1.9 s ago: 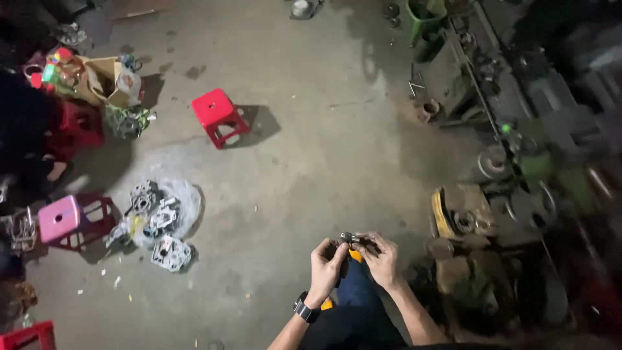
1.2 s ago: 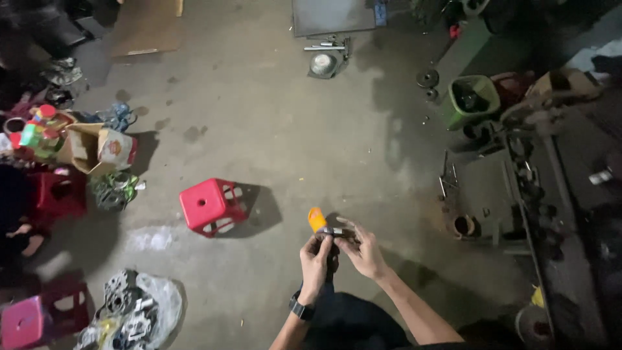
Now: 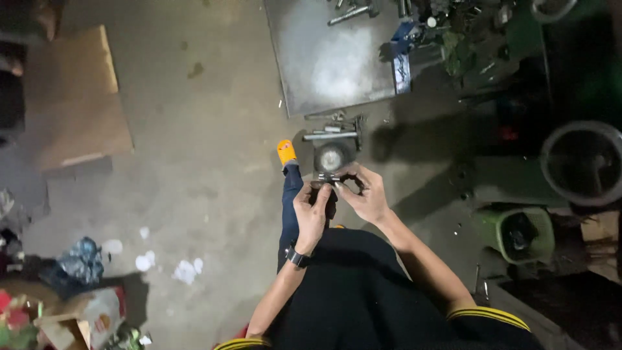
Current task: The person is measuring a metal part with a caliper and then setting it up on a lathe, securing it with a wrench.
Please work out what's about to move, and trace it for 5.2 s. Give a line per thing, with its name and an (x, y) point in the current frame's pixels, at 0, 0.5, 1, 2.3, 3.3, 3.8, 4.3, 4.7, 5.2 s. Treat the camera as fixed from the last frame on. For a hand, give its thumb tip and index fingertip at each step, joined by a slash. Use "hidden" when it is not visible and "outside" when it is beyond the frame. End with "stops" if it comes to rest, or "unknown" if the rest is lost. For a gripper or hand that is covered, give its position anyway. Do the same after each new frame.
steel connecting rod: (328, 196) (318, 14) outside outside hidden hidden hidden hidden outside
small steel pin: (333, 178) outside outside hidden hidden hidden hidden hidden hidden
red plastic tube case: (506, 137) (506, 137) (506, 137) (506, 137) (506, 137) (511, 124) (518, 107) (447, 70) (401, 36)
red plastic tube cap: hidden hidden hidden hidden (506, 127) (491, 111) (474, 93) (459, 77) (420, 58)
left hand: (326, 185)/(325, 194) outside outside outside unknown
right hand: (336, 182)/(336, 173) outside outside outside (466, 138)/(462, 141) (509, 143)/(522, 147) (513, 106)/(522, 113) (467, 62)/(477, 68) (442, 18)/(443, 15)

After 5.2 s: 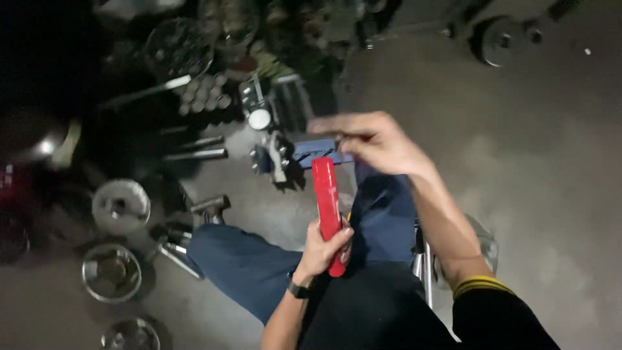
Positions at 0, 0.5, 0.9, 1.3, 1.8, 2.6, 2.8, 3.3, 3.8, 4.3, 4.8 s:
red plastic tube case: (328, 214) (295, 260) (262, 240) (214, 284) (206, 279) (277, 209) (271, 229) (296, 235) (296, 228) (296, 228) (300, 230)
red plastic tube cap: (361, 155) (302, 211) (296, 202) (308, 224) (325, 221) (328, 177) (328, 162) (299, 173) (301, 181) (308, 181) (308, 185)
metal tool in clear plastic wrap: hidden hidden (273, 213) (284, 220) (281, 224) hidden hidden hidden hidden hidden hidden
left hand: (351, 230)/(344, 232) (305, 268)/(306, 265) (278, 251)/(256, 223) (271, 239)/(270, 237) (272, 252)/(257, 233) (285, 241)/(273, 210) (286, 260)/(271, 236) (305, 265)/(299, 247) (303, 256)/(302, 247) (300, 255)/(287, 236) (304, 255)/(301, 248)
right hand: (338, 145)/(317, 135) (266, 206)/(265, 210) (265, 210)/(268, 199) (291, 198)/(283, 211) (302, 215)/(303, 216) (317, 166)/(324, 162) (311, 139)/(302, 142) (276, 153)/(274, 147) (274, 168)/(275, 162) (283, 166)/(284, 162) (280, 174)/(280, 170)

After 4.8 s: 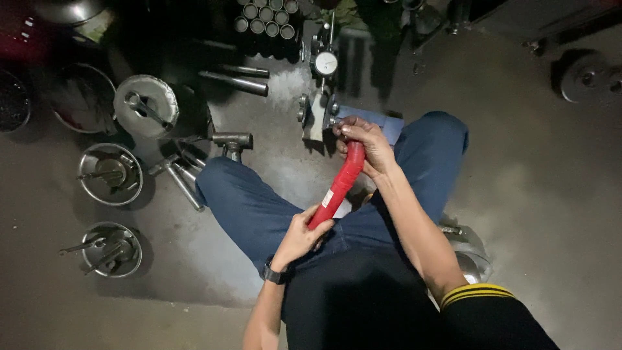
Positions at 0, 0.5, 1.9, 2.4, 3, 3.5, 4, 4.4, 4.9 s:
steel connecting rod: (148, 111) (148, 111) (148, 111) (148, 111) (155, 106) (109, 175) (174, 220) stops
red plastic tube case: (333, 194) (344, 184) outside hidden hidden hidden hidden hidden hidden
red plastic tube cap: (356, 152) (362, 157) outside hidden hidden hidden hidden hidden hidden
left hand: (332, 221)/(330, 213) (342, 201)/(332, 182) unknown
right hand: (342, 129)/(340, 125) (364, 130)/(362, 129) outside (492, 15)/(502, 2) (320, 60)/(330, 59) (264, 35)/(254, 26) (262, 37)/(260, 35) (271, 13)/(259, 0) (262, 29)/(258, 26)

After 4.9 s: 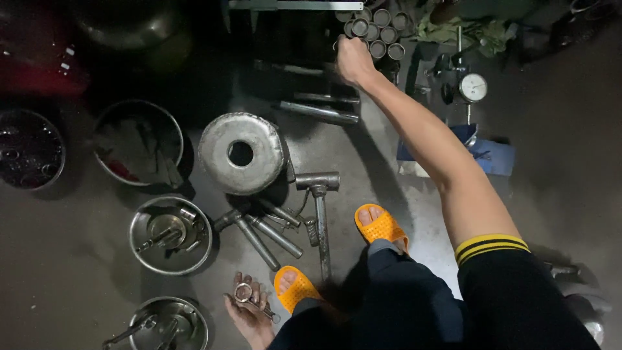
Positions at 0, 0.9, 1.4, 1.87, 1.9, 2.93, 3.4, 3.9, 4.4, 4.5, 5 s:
steel connecting rod: (254, 300) (242, 261) (236, 270) (230, 267) (229, 267) (243, 261) (244, 258) (245, 261) (258, 254) (264, 249) (286, 231)
needle roller bearing: hidden (238, 235) (233, 251) (227, 247) (227, 247) (239, 243) (239, 237) (236, 249) (247, 241) hidden hidden
steel crank pin: (340, 47) (266, 231) (267, 257) (254, 220) (262, 225) (231, 250) (239, 239) (235, 251) (247, 242) (255, 234) (299, 206)
left hand: (226, 293)/(240, 274) (246, 241)/(232, 229) (236, 257)/(228, 245) (231, 253)/(222, 239) (231, 253)/(222, 239) (251, 245)/(238, 238) (216, 256)/(221, 229) (225, 259)/(220, 232) (238, 251)/(230, 231) (253, 242)/(249, 229) (278, 222)/(296, 244)
right hand: (351, 56)/(347, 52) (268, 196)/(264, 201) (290, 241)/(277, 234) (264, 215)/(265, 211) (275, 225)/(269, 214) (244, 250)/(234, 235) (247, 244)/(241, 227) (246, 251)/(237, 240) (254, 244)/(247, 233) (262, 240)/(253, 228) (297, 214)/(286, 201)

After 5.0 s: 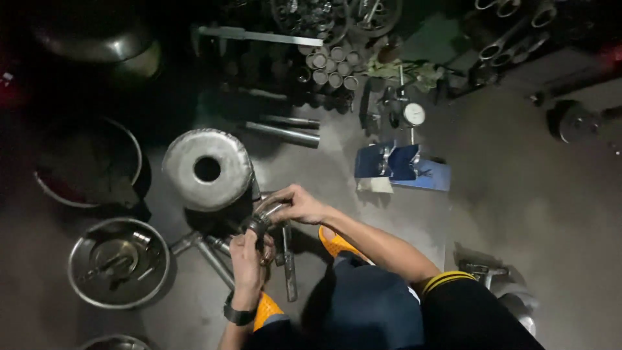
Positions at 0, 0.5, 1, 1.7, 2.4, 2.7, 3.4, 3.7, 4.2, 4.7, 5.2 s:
steel connecting rod: (259, 236) (223, 284) (221, 282) (231, 283) (230, 285) (235, 282) (225, 293) (226, 289) (228, 291) (217, 287) (209, 273)
steel crank pin: (272, 210) (306, 72) stops
steel crank pin: hidden hidden hidden hidden hidden hidden hidden hidden (332, 84) (296, 118) (264, 225)
left hand: (251, 227)/(269, 248) (216, 281)/(231, 288) (216, 277)/(227, 284) (229, 278)/(237, 283) (227, 281)/(238, 291) (232, 276)/(242, 287) (224, 288)/(234, 302) (223, 285)/(237, 296) (222, 285)/(236, 289) (226, 277)/(227, 257) (219, 252)/(212, 235)
right hand: (270, 218)/(259, 206) (306, 79)/(308, 69) (327, 46)/(321, 42) (315, 74)/(327, 70) (322, 47)/(330, 58) (338, 88)/(346, 88) (344, 67)/(342, 59) (338, 78)/(343, 71) (335, 92)/(331, 102) (295, 121)/(292, 121) (251, 219)/(244, 220)

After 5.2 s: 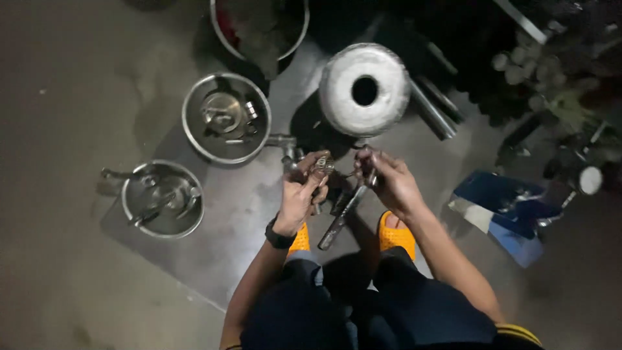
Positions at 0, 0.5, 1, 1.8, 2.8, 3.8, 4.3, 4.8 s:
steel connecting rod: (303, 181) (299, 180) (316, 178) (323, 178) (379, 198) hidden hidden hidden
needle roller bearing: (322, 163) (326, 166) (337, 173) (330, 168) hidden hidden hidden hidden
steel crank pin: (372, 175) (359, 172) (350, 172) (341, 170) (421, 155) hidden hidden hidden
left hand: (324, 170)/(326, 152) (327, 174)/(326, 158) (340, 182)/(332, 154) (320, 175)/(323, 149) (367, 178)/(377, 202) unknown
right hand: (366, 162)/(357, 159) (356, 185)/(358, 163) (340, 179)/(346, 163) (337, 177)/(340, 163) (392, 180)/(395, 141) unknown

